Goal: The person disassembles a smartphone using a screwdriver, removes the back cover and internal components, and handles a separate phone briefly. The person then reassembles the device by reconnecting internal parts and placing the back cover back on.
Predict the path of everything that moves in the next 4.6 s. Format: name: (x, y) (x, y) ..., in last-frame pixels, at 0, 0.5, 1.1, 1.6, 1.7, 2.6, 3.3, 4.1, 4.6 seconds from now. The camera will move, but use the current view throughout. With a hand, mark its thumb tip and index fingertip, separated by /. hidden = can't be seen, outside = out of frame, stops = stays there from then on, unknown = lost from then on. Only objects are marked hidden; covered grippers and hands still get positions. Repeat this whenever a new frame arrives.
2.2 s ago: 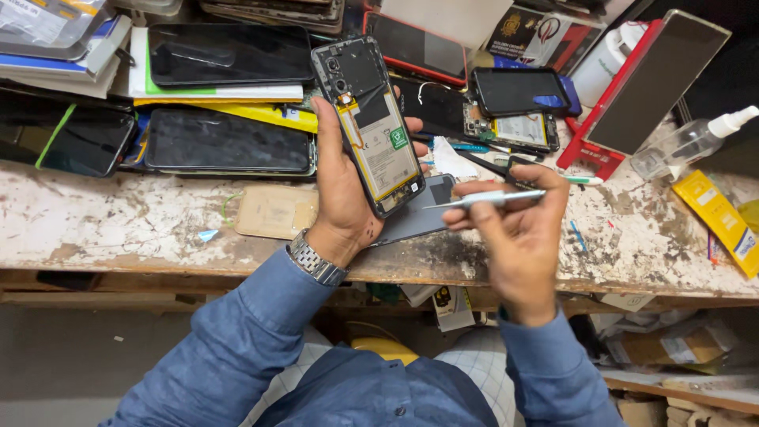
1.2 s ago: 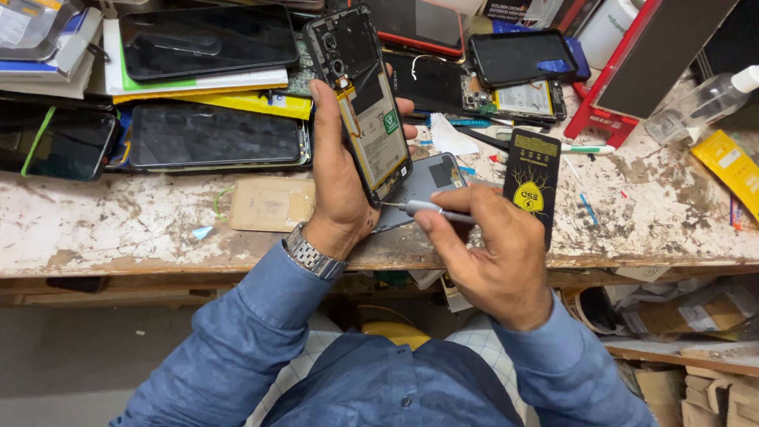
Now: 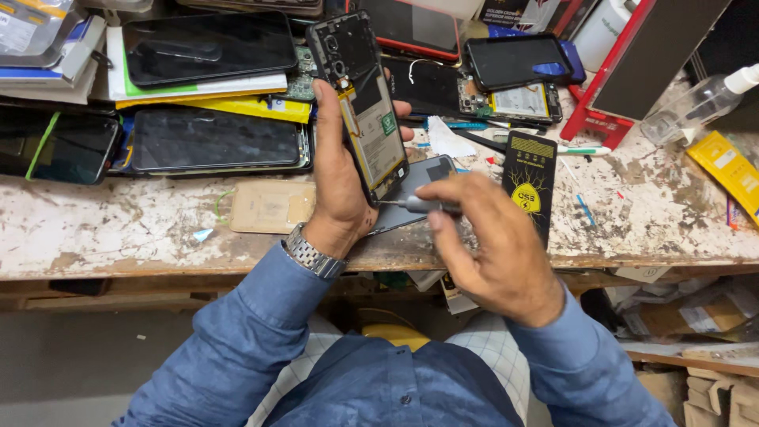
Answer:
opened smartphone with exposed battery: (359, 107) (359, 110) (361, 114) (377, 151) (389, 156) (371, 143) (363, 137) (366, 126) (364, 124)
silver precision screwdriver: (425, 205) (425, 208) (422, 210) (444, 195) (438, 198) (408, 235) (398, 225) (407, 214) (413, 209)
left hand: (312, 88)/(385, 78) (312, 91)/(384, 82) (313, 92)/(385, 85) (330, 119)/(402, 131) (346, 123)/(415, 146) (320, 109)/(402, 125) (317, 101)/(393, 121) (322, 92)/(393, 115) (320, 90)/(390, 110)
right hand: (431, 207)/(424, 185) (436, 209)/(431, 186) (425, 223)/(423, 206) (454, 210)/(449, 190) (446, 214)/(441, 191) (410, 247)/(411, 227) (405, 241)/(395, 221) (417, 223)/(411, 202) (415, 215)/(416, 188)

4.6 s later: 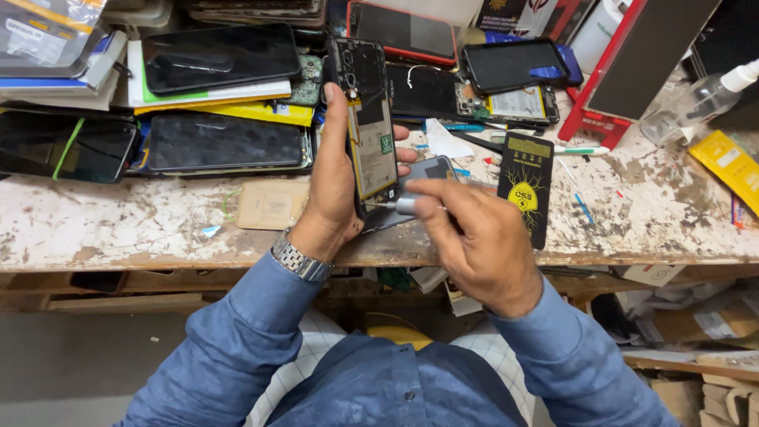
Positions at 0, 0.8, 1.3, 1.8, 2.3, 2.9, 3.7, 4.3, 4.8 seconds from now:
opened smartphone with exposed battery: (365, 125) (365, 124) (367, 125) (368, 127) (368, 128) (354, 137) (364, 157) (348, 200) (344, 190)
silver precision screwdriver: (410, 205) (414, 205) (407, 210) (408, 211) (406, 206) (436, 190) (510, 165) (493, 175) (484, 176)
left hand: (323, 93)/(391, 112) (320, 90)/(390, 107) (323, 92)/(391, 111) (323, 92)/(392, 109) (324, 94)/(393, 112) (313, 99)/(382, 118) (314, 118)/(397, 136) (288, 149)/(386, 149) (333, 162)/(364, 135)
right hand: (412, 211)/(413, 184) (420, 216)/(420, 194) (408, 220)/(404, 197) (410, 223)/(405, 202) (411, 223)/(412, 199) (447, 212)/(439, 194) (505, 164)/(524, 159) (490, 176)/(495, 163) (475, 178)/(490, 173)

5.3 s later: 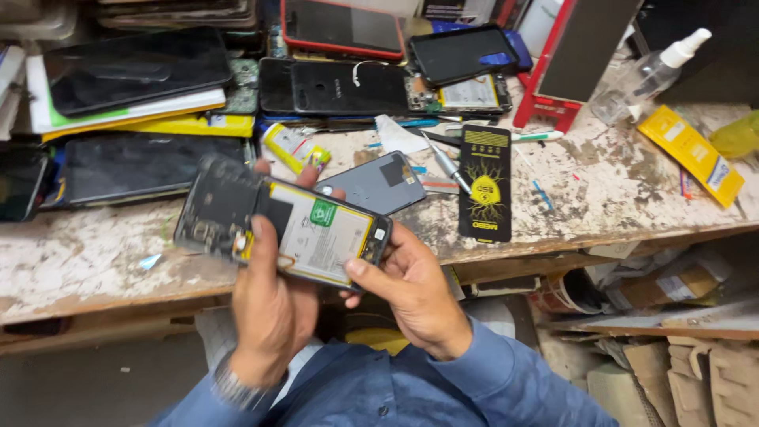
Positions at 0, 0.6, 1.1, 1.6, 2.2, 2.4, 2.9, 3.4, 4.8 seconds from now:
opened smartphone with exposed battery: (285, 223) (332, 337) (339, 353) (337, 357) (339, 357) (338, 351) (286, 338) (303, 344) (319, 335)
silver precision screwdriver: (445, 160) (445, 160) (445, 160) (445, 160) (445, 160) (445, 160) (425, 161) hidden (419, 153)
black and yellow ESD screen protector: (485, 184) (485, 184) (485, 184) (485, 184) (485, 184) (485, 184) (485, 184) (471, 136) (470, 175)
flat metal pry tool: (440, 184) (440, 184) (440, 184) (440, 184) (440, 184) (440, 184) (440, 184) (418, 156) (372, 321)
left hand: (253, 230)/(267, 172) (341, 313)/(346, 294) (336, 366)/(341, 329) (332, 371)/(331, 335) (328, 369)/(331, 338) (327, 362)/(328, 336) (274, 306)/(274, 280) (296, 312)/(298, 277) (334, 344)/(313, 322)
right hand: (357, 261)/(353, 229) (359, 303)/(368, 275) (365, 344)/(385, 321) (363, 348)/(380, 325) (368, 351)/(380, 331) (365, 348)/(380, 327) (418, 183)/(423, 169) (424, 171)/(437, 158) (384, 319)/(380, 309)

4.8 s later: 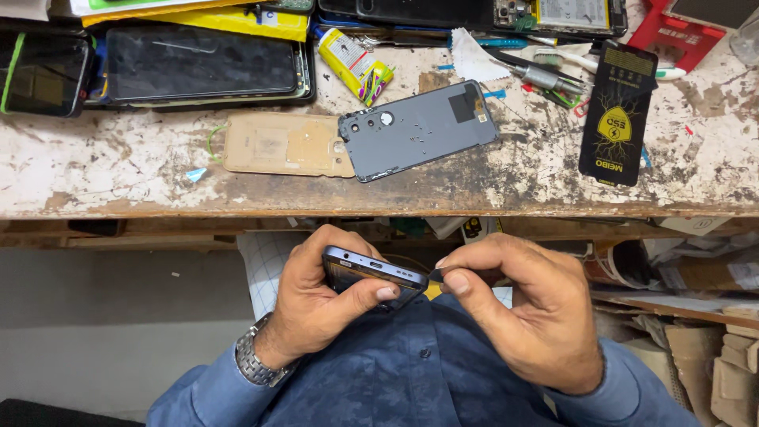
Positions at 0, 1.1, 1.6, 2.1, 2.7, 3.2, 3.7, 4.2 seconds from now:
opened smartphone with exposed battery: (374, 279) (367, 287) (382, 287) (392, 293) (415, 290) (424, 292) (427, 299) (428, 297)
flat metal pry tool: (436, 275) (423, 299) (484, 212) (517, 109) (554, 128) stops
left hand: (389, 291)/(368, 264) (381, 295)/(364, 271) (388, 262)/(380, 218) (407, 265)/(398, 199) (434, 272)/(423, 223) (444, 280)/(436, 231) (449, 283)/(439, 247) (449, 287)/(437, 255)
right hand: (453, 276)/(449, 264) (432, 296)/(426, 305) (483, 196)/(481, 194) (516, 111)/(525, 111) (437, 245)/(455, 215) (446, 257)/(464, 231) (435, 261)/(454, 227) (437, 262)/(457, 227)

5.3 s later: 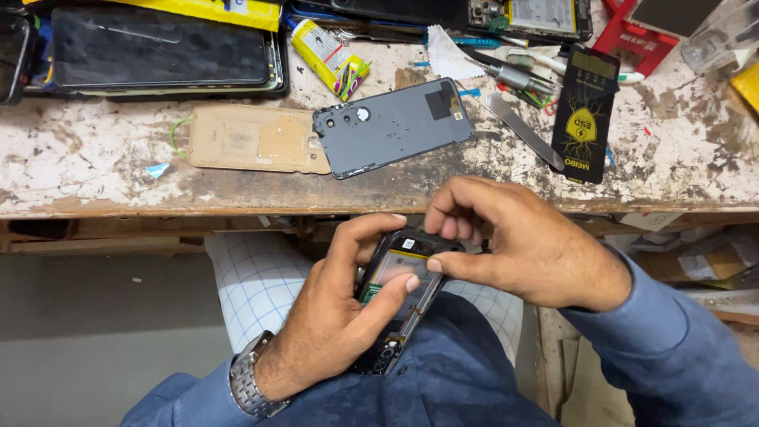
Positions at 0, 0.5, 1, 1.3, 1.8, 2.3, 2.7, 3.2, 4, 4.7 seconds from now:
opened smartphone with exposed battery: (397, 299) (408, 292) (418, 301) (419, 305) (426, 331) (396, 323) (389, 306) (383, 321) (408, 309) (425, 329)
left hand: (410, 284)/(395, 221) (403, 302)/(389, 254) (403, 308)/(389, 271) (401, 312)/(376, 281) (396, 336)/(391, 321) (392, 360)/(401, 330) (408, 267)/(376, 206) (407, 274)/(379, 209) (400, 330)/(395, 291) (396, 356)/(410, 325)
right hand: (431, 270)/(438, 232) (453, 294)/(470, 271) (470, 346)/(476, 312) (475, 350)/(476, 318) (479, 349)/(491, 328) (473, 348)/(493, 337) (470, 243)/(482, 209) (459, 251)/(465, 216) (468, 313)/(451, 290) (470, 377)/(442, 330)

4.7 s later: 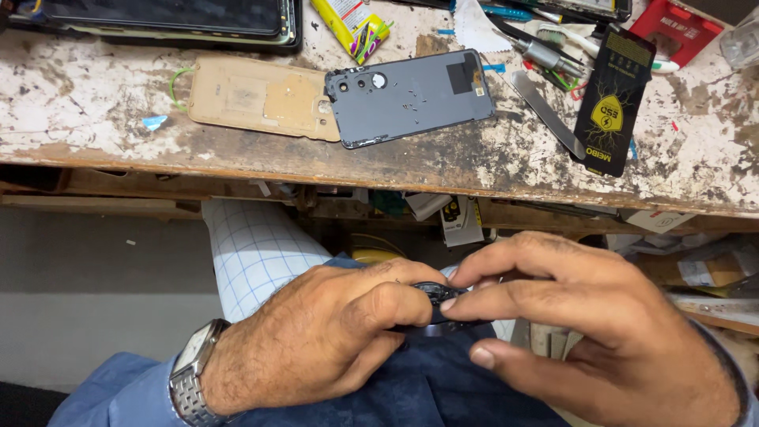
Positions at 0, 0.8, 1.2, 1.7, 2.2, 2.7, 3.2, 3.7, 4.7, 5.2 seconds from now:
opened smartphone with exposed battery: (436, 308) (399, 278) (392, 278) (379, 279) (374, 290) (347, 295) (346, 294) (338, 298) (358, 284) (347, 288)
left hand: (401, 335)/(423, 302) (415, 267)/(409, 216) (413, 259)/(404, 205) (398, 243)/(371, 195) (385, 235)/(377, 213) (353, 222)/(357, 211) (350, 221)/(359, 211) (350, 223)/(357, 212) (358, 231)/(349, 208) (341, 228)/(339, 219)
right hand: (482, 362)/(455, 311) (461, 265)/(440, 238) (455, 250)/(438, 221) (439, 245)/(453, 204) (413, 243)/(408, 217) (373, 237)/(373, 227) (370, 233)/(371, 228) (364, 231)/(362, 228) (394, 233)/(410, 197) (388, 238)/(401, 215)

